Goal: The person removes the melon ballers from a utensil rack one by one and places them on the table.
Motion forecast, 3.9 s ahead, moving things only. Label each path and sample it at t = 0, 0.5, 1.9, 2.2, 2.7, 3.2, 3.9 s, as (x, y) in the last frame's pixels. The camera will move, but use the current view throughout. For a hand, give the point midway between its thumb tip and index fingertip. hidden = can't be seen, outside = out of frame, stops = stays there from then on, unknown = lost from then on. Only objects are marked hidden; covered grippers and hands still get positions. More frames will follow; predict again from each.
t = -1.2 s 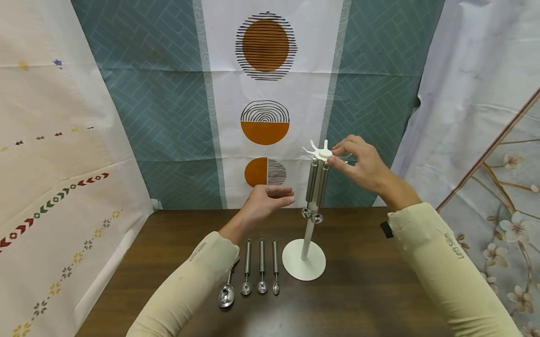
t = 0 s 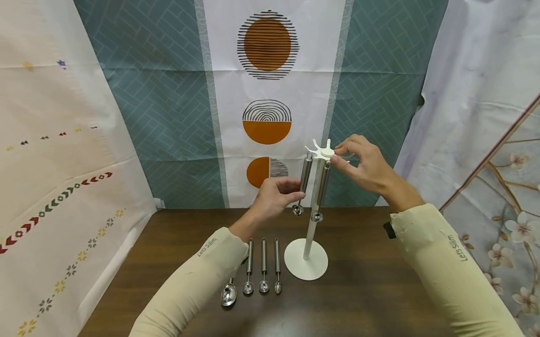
steel melon baller: (303, 184) (285, 190) (246, 230) (239, 237) (226, 243) (218, 253) (213, 266)
left hand: (302, 191) (283, 196) (244, 233) (237, 238) (226, 246) (216, 255) (211, 267)

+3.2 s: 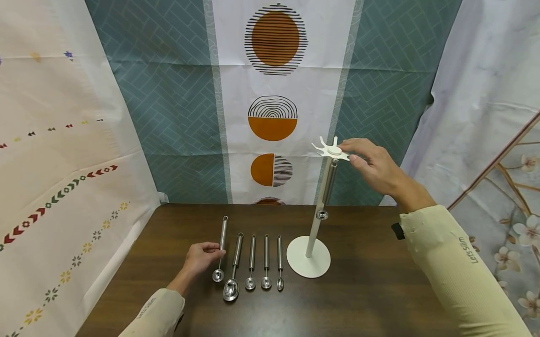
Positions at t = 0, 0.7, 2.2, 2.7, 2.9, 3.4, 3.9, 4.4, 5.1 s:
steel melon baller: (222, 249) (217, 261) hidden (222, 259) stops
steel melon baller: (328, 189) (328, 189) (328, 189) (328, 189) (328, 189) (328, 189) (329, 192) (326, 192) (294, 203)
left hand: (219, 251) (214, 263) (259, 230) (288, 219) (301, 215) (322, 206) (326, 204) (322, 205) (290, 214)

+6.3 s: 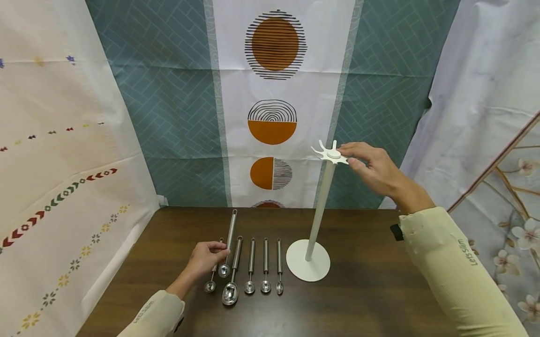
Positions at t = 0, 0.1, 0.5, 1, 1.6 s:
steel melon baller: (229, 242) (225, 246) (213, 251) (204, 262) (205, 265)
left hand: (225, 252) (221, 254) (209, 259) (199, 269) (200, 271)

